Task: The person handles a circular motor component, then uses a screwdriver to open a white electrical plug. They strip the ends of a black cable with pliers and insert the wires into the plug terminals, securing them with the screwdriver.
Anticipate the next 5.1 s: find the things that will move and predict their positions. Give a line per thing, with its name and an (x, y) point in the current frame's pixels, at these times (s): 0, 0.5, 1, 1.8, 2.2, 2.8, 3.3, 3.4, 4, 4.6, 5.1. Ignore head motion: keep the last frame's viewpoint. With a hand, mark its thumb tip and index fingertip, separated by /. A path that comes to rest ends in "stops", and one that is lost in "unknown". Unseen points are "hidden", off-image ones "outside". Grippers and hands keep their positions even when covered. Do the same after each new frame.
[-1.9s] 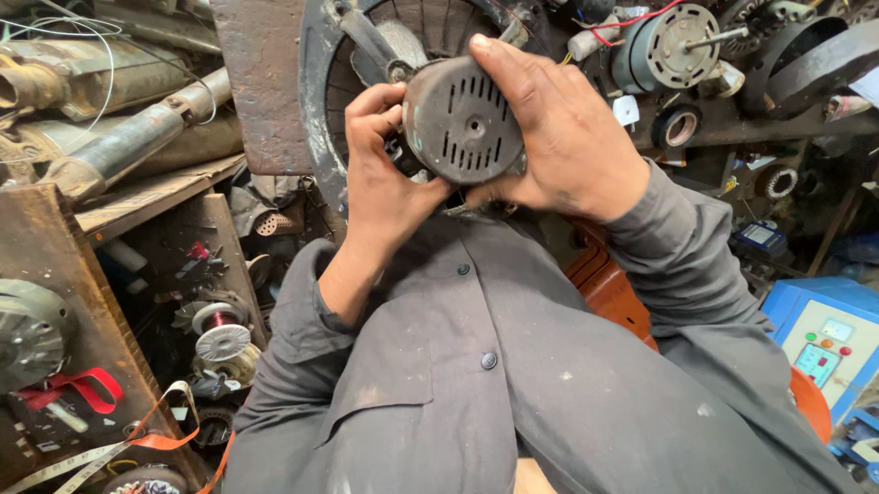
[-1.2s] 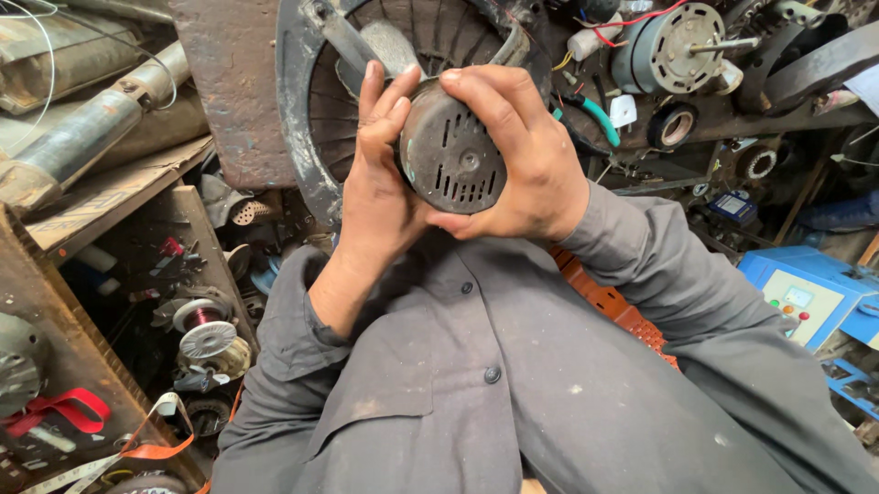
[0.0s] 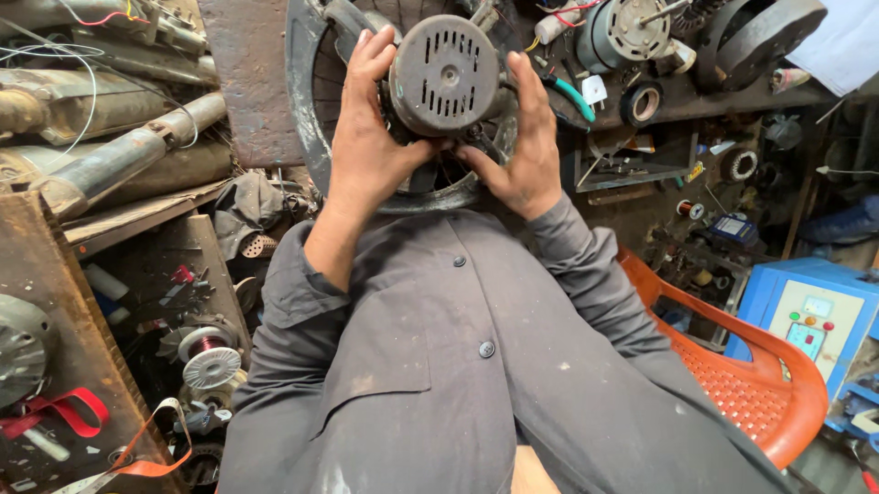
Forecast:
round slotted motor cover: (446, 71) (493, 93) (493, 93) (493, 93) (452, 118) (464, 116) stops
small metal screw: hidden hidden hidden (491, 194) (484, 121) (474, 119) (467, 117) (466, 119) (467, 119) (467, 119) hidden
left hand: (443, 138)/(392, 45) (312, 9)/outside outside (484, 209)/(448, 179) (486, 163)/(417, 68) (491, 160)/(425, 72) stops
right hand: (461, 148)/(526, 63) (524, 195)/(557, 165) (570, 208)/(596, 189) (514, 186)/(505, 171) (491, 124)/(500, 110) (484, 129)/(460, 107) (481, 122)/(480, 114) (477, 116)/(479, 107) (481, 121)/(470, 107) (491, 124)/(483, 114) (483, 128)/(482, 118)

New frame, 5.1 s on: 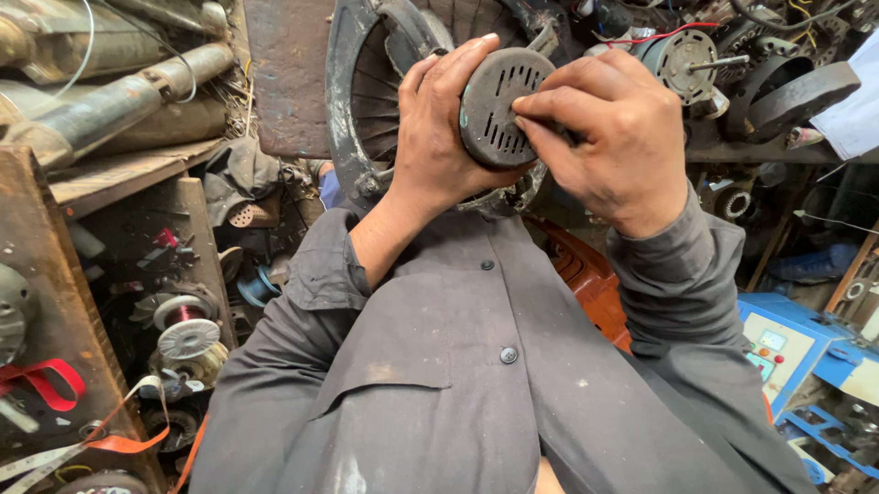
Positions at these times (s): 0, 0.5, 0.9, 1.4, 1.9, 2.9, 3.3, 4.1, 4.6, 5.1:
round slotted motor cover: (508, 108) (497, 95) (488, 92) (480, 74) (457, 73) (469, 57) (472, 57) (477, 62) (476, 59) (484, 66)
left hand: (523, 160)/(479, 51) (516, 138)/(484, 42) (520, 125)/(476, 37) (512, 112)/(460, 40) (495, 98)/(443, 39) (497, 114)/outside (498, 115)/outside (502, 117)/outside (509, 120)/outside (503, 122)/(462, 3)
right hand: (530, 121)/(532, 110) (519, 109)/(531, 108) (510, 120)/(518, 98) (507, 103)/(526, 79) (515, 98)/(528, 95) (489, 64)/(502, 56) (498, 69)/(496, 46) (491, 79)/(515, 54) (486, 71)/(512, 66) (490, 83)/(521, 58)

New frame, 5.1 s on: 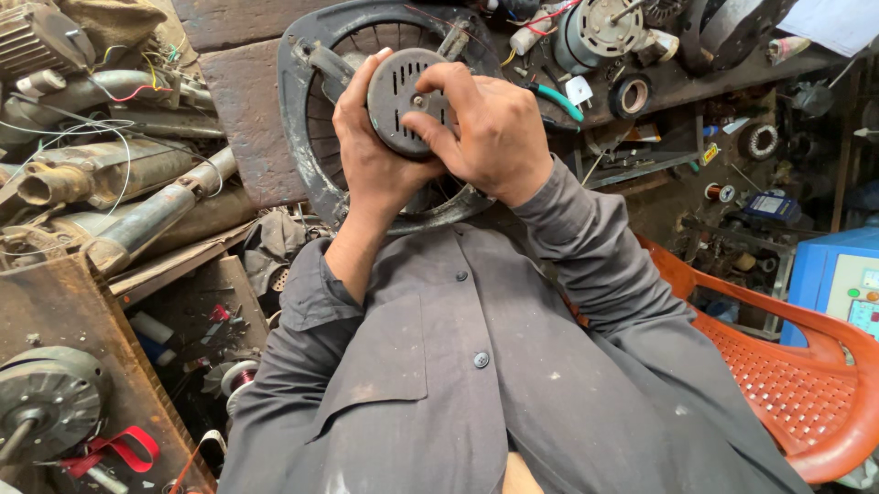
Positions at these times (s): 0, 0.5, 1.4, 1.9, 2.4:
round slotted motor cover: (413, 102) (417, 97) hidden hidden (430, 92)
left hand: (451, 141)/(373, 61) (463, 141)/(371, 75) (513, 46)/(498, 45) (472, 58)/(466, 54) (417, 91)/(411, 79)
right hand: (413, 117)/(430, 88) (442, 148)/(467, 111) (741, 121)/(747, 131) (767, 92)/(772, 99) (836, 67)/(845, 68)

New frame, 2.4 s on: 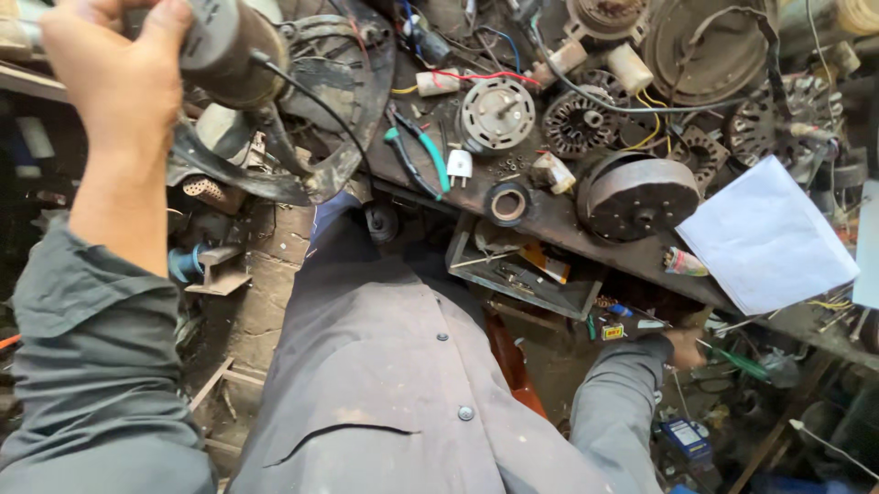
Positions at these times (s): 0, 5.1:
round slotted motor cover: (209, 30) outside
green-handled screwdriver: (728, 357) outside
left hand: (184, 17)/outside outside/(4, 0)
right hand: (735, 275)/(745, 281) outside

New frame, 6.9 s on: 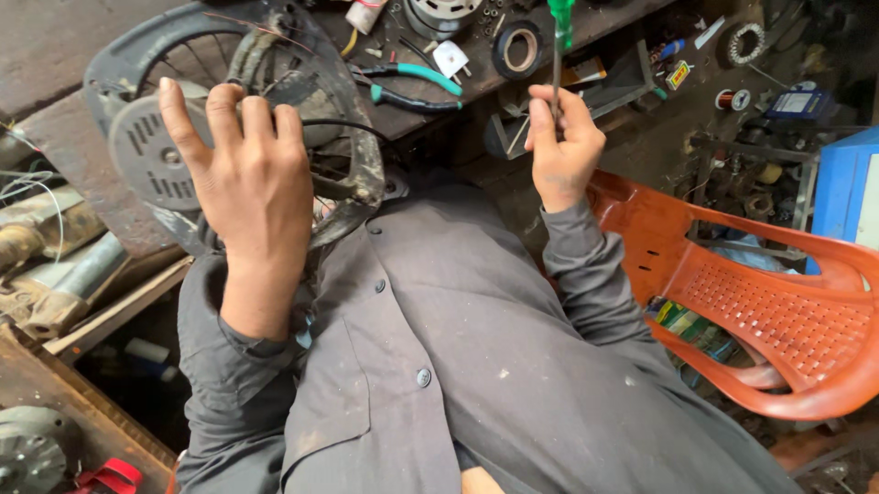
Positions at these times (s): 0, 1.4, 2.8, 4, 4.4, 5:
green-handled screwdriver: (558, 58) (506, 88) (485, 177) (481, 83) (474, 96) (486, 59)
white electrical plug: (449, 58) (515, 158) (545, 215) (497, 26) (566, 26) (566, 26)
black power cable: (350, 125) (401, 164) hidden (403, 162) (408, 180) (424, 168)
left hand: (271, 148)/(272, 143) (452, 182)/(438, 176) (565, 190)/(536, 181) (485, 179)/(486, 185) (477, 179)/(485, 181) (497, 174)/(504, 177)
right hand: (533, 103)/(532, 91) (521, 166)/(524, 152) (555, 213)/(535, 217) (513, 52)/(494, 28) (506, 141)/(495, 147) (497, 81)/(476, 78)

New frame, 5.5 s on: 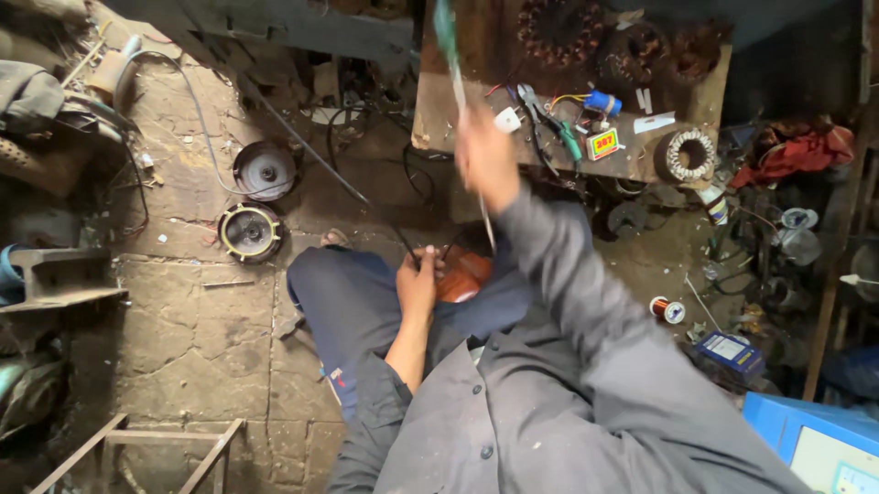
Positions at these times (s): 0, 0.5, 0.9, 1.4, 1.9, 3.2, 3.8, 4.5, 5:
green-handled screwdriver: (457, 85) (454, 251) (453, 267) hidden hidden (415, 204) (350, 279) (455, 42) (455, 183)
black power cable: (368, 203) (419, 235) (352, 224) (396, 213) (408, 180) (277, 271) (433, 182) (428, 211) (385, 176)
left hand: (431, 249)/(438, 254) (481, 286)/(461, 294) (499, 285)/(478, 298) (513, 227)/(501, 240) (479, 195)/(484, 215) (4, 382)/(62, 360) (378, 240)/(399, 217) (419, 235)/(424, 220) (413, 232)/(409, 206)
right hand: (465, 124)/(458, 124) (471, 275)/(471, 272) (461, 280)/(457, 276) (501, 246)/(497, 233) (481, 230)/(481, 226) (439, 255)/(441, 247) (405, 261)/(391, 247) (452, 99)/(450, 69) outside

